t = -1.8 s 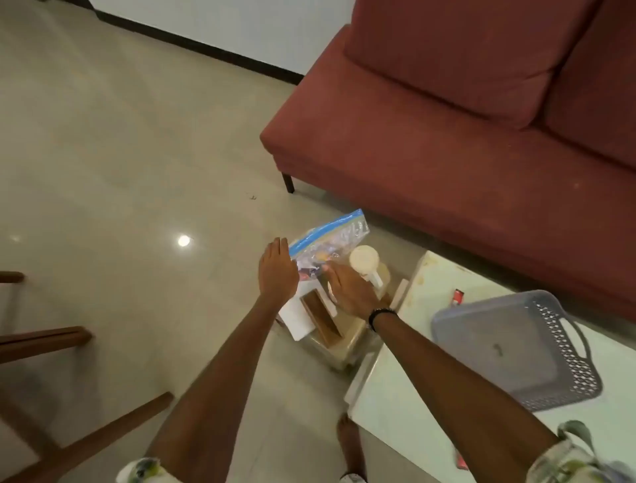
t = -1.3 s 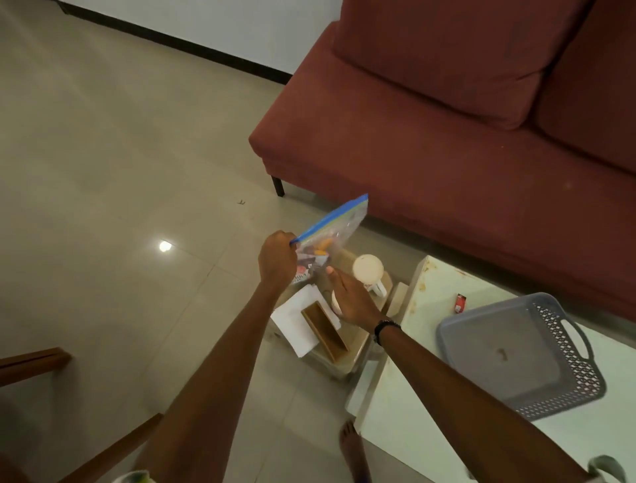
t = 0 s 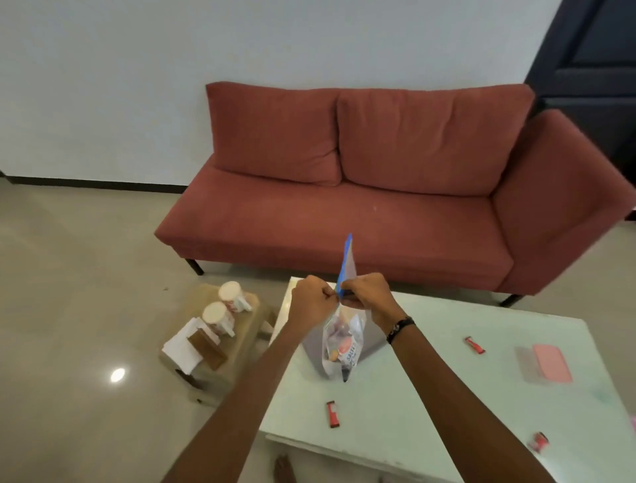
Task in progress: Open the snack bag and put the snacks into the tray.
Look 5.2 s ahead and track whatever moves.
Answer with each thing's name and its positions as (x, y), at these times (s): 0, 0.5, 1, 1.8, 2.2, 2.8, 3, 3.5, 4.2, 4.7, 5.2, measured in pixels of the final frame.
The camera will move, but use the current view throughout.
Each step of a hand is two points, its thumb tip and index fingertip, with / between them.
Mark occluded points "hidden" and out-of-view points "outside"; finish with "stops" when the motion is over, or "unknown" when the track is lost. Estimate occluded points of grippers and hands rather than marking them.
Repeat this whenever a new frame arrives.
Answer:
clear zip bag with blue seal: (344, 324) (388, 345) (382, 331) (370, 340) (369, 334) (379, 338) (376, 354) (376, 348) (373, 357) (382, 358) (384, 351)
left hand: (335, 299)/(334, 302) (386, 302)/(386, 309) (374, 301)/(376, 305) (362, 306)/(365, 321) (359, 312)/(368, 321) (365, 313)/(372, 325) (369, 318)/(374, 333) (373, 327)/(368, 345) (370, 313)/(363, 313) (375, 314)/(365, 311) (365, 300)/(364, 309)
right hand: (343, 290)/(342, 292) (398, 299)/(391, 300) (377, 317)/(378, 317) (365, 316)/(359, 325) (375, 321)/(374, 327) (377, 319)/(372, 323) (374, 317)/(371, 330) (383, 332)/(395, 344) (384, 332)/(388, 341) (382, 313)/(381, 316) (393, 304)/(398, 307)

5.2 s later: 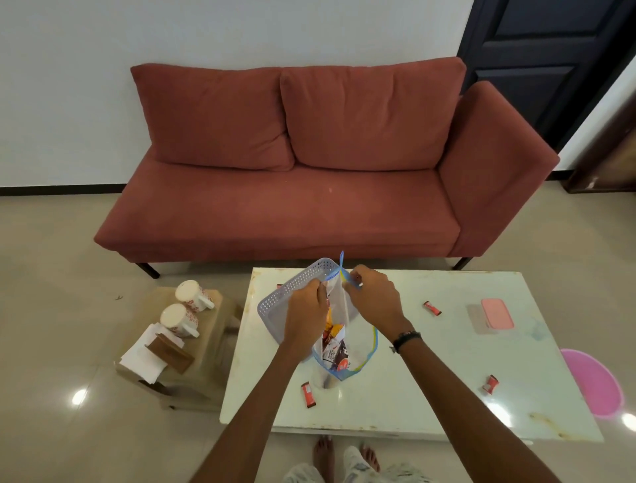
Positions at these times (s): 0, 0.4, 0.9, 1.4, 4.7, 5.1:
clear zip bag with blue seal: (344, 327) (334, 327) (333, 353) (326, 356) (298, 301) (303, 302)
red and yellow bhujia packet: hidden (316, 322) hidden hidden (331, 274) (323, 270)
left hand: (322, 281)/(322, 290) (299, 287)/(303, 299) (290, 304)/(294, 318) (284, 305)/(290, 319) (275, 279)/(281, 285) (278, 275)/(284, 288)
right hand: (348, 281)/(353, 283) (362, 285)/(364, 284) (310, 322)/(314, 327) (305, 321)/(305, 329) (325, 281)/(337, 281) (333, 278)/(342, 277)

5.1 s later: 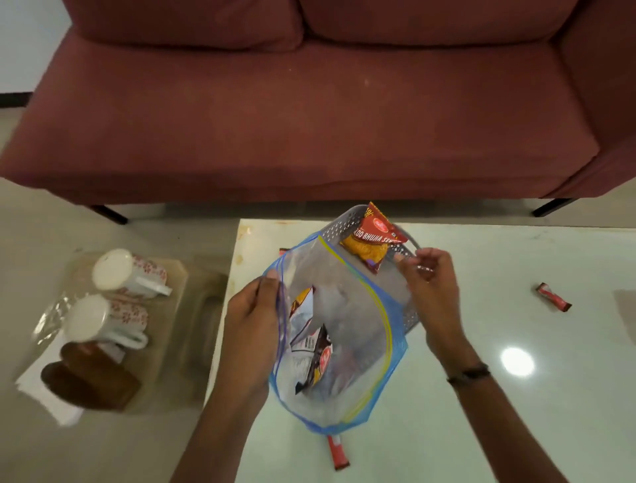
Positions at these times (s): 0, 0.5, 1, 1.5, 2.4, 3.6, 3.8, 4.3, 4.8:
clear zip bag with blue seal: (336, 334) (348, 400) (337, 408) (326, 370) (340, 320) (337, 351) (335, 352) (303, 342) (286, 350)
salted peanuts packet: (313, 359) (313, 359) (320, 369) (359, 287) (405, 271) (408, 287) stops
red and yellow bhujia packet: (301, 311) (301, 311) (301, 311) (301, 311) (301, 311) (328, 339) (337, 331) (387, 180) (370, 262)
left hand: (273, 266)/(288, 294) (270, 314)/(296, 334) (255, 338)/(284, 338) (251, 296)/(269, 301) (292, 270)/(292, 282) (276, 298)/(273, 305) (269, 292)/(266, 301) (249, 298)/(248, 312) (242, 300)/(241, 314)
right hand: (394, 257)/(411, 254) (314, 351)/(324, 350) (328, 369)/(314, 371) (378, 285)/(409, 278) (432, 252)/(432, 252) (345, 338)/(322, 323) (336, 312)/(345, 280) (409, 186)/(402, 148) (379, 264)/(358, 248)

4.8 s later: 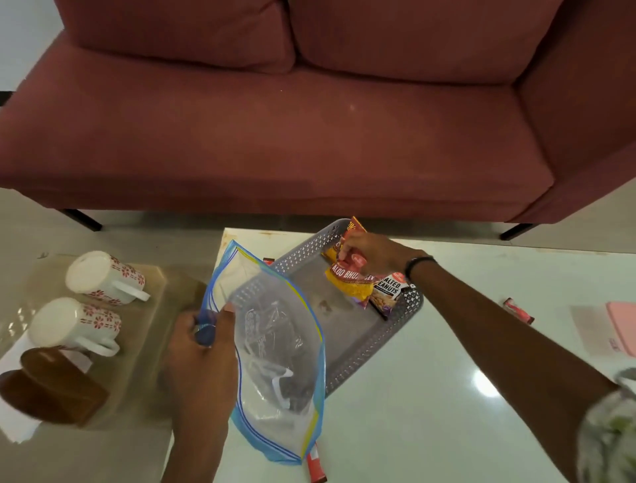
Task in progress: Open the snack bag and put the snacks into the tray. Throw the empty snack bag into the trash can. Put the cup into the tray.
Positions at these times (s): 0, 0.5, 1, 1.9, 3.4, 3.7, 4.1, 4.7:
clear zip bag with blue seal: (270, 351) (286, 340) (363, 294) outside outside outside outside hidden
left hand: (229, 299)/(227, 314) (247, 289)/(242, 303) (323, 263)/(327, 264) outside outside outside outside (445, 396)/(446, 379)
right hand: (361, 274)/(341, 259) (356, 271)/(347, 241) (374, 357)/(386, 331) outside outside outside outside (519, 355)/(505, 355)

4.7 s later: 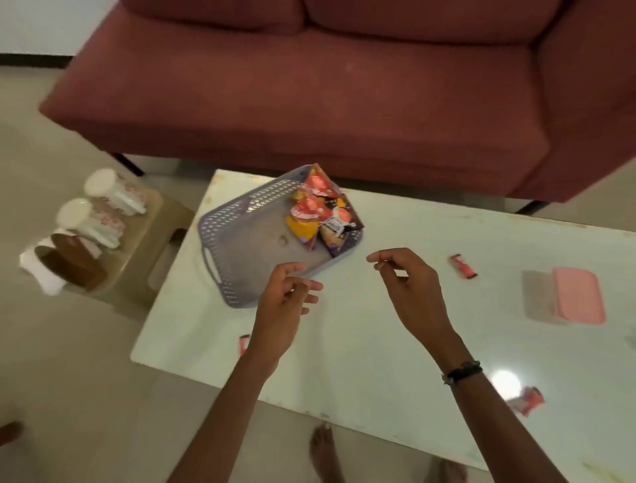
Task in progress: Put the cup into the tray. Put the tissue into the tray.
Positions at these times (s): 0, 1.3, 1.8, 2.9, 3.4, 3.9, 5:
white mug with red flowers: (113, 191) (103, 188) (123, 176) (287, 248) (288, 248) stops
white mug with red flowers: (88, 222) (82, 217) (84, 196) (266, 218) stops
brown wooden tissue holder: (70, 262) (70, 262) (70, 262) hidden hidden (59, 252) (195, 233)
left hand: (306, 279)/(310, 267) (103, 230)/(102, 228) (96, 217)/(103, 213) (244, 227)/(247, 232) (233, 229)/(239, 222) (52, 255)/(42, 241) (174, 235)/(164, 212)
right hand: (385, 264)/(369, 260) (122, 207)/(126, 193) (129, 203)/(133, 205) (258, 259)/(254, 257) (254, 269)/(257, 260) (90, 253)/(92, 240) (203, 249)/(202, 231)

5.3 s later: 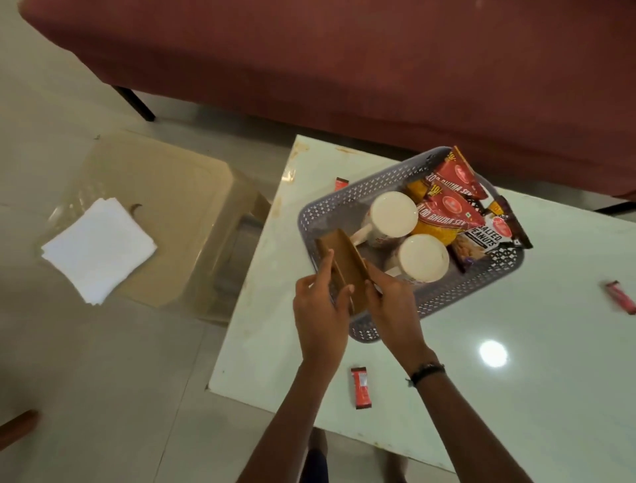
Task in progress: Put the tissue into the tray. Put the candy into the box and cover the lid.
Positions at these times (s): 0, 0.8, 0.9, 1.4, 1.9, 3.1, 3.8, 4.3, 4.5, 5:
stack of white tissues: (98, 250) (98, 250) (98, 250) (113, 245) (210, 269) (341, 262) (337, 271) stops
gray perforated plastic tray: (410, 242) (410, 242) (410, 242) (410, 242) (410, 242) (410, 242) (400, 244) (409, 246) (447, 247) (516, 327)
left hand: (350, 282)/(329, 251) (156, 281)/(144, 265) (118, 285)/(97, 273) (90, 265)/(82, 276) (162, 282)/(169, 261) (352, 256)/(336, 251) (326, 262)/(305, 254) (339, 271)/(340, 271) (366, 270)/(376, 266) (451, 313)/(465, 320)
right hand: (367, 279)/(359, 257) (218, 246)/(209, 226) (175, 249)/(159, 229) (120, 267)/(113, 253) (189, 258)/(217, 243) (358, 267)/(366, 265) (505, 186)/(498, 181) (521, 192)/(503, 197) (600, 203)/(571, 207) outside

